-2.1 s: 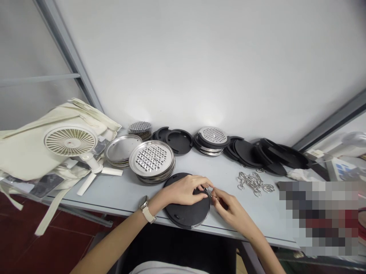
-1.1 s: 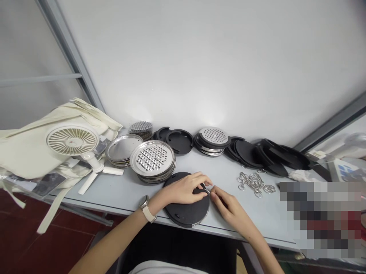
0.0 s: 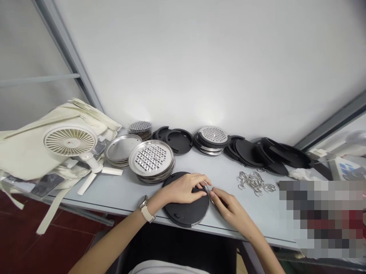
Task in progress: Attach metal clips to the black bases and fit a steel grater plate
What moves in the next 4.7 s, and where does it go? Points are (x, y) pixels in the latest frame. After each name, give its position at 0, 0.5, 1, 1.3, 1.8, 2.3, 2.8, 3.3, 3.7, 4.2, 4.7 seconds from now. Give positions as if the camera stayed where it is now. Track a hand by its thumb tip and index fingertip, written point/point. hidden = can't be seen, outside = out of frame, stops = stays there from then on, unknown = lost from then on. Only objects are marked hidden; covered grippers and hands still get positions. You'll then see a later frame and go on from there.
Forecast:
left hand: (205, 194)/(212, 188) (205, 195)/(212, 188) (205, 195)/(212, 188) (205, 195)/(212, 188) (205, 194)/(209, 185) (204, 194)/(205, 187) stops

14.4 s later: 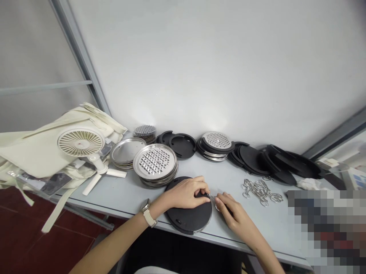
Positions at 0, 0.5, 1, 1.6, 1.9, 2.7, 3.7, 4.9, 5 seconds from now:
right hand: (215, 199)/(221, 213) (213, 197)/(217, 210) (214, 198)/(220, 212) (214, 199)/(216, 211) (213, 197)/(216, 209) (215, 199)/(215, 207) (214, 198)/(216, 209) stops

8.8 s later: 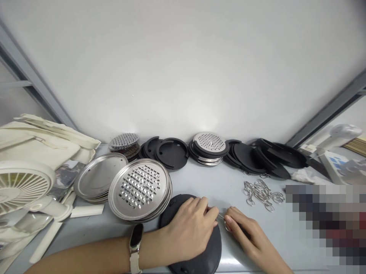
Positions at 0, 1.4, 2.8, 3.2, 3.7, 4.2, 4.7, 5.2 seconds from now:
small metal wire clip: (224, 221) (219, 220) (218, 219) (217, 221) (222, 220) (217, 218) (218, 219) (218, 222)
right hand: (225, 217)/(233, 234) (220, 225)/(229, 240) (221, 220)/(227, 237) (220, 221)/(228, 237) (222, 219)/(232, 235) (221, 218)/(227, 233) (222, 221)/(227, 238) (222, 224)/(226, 238)

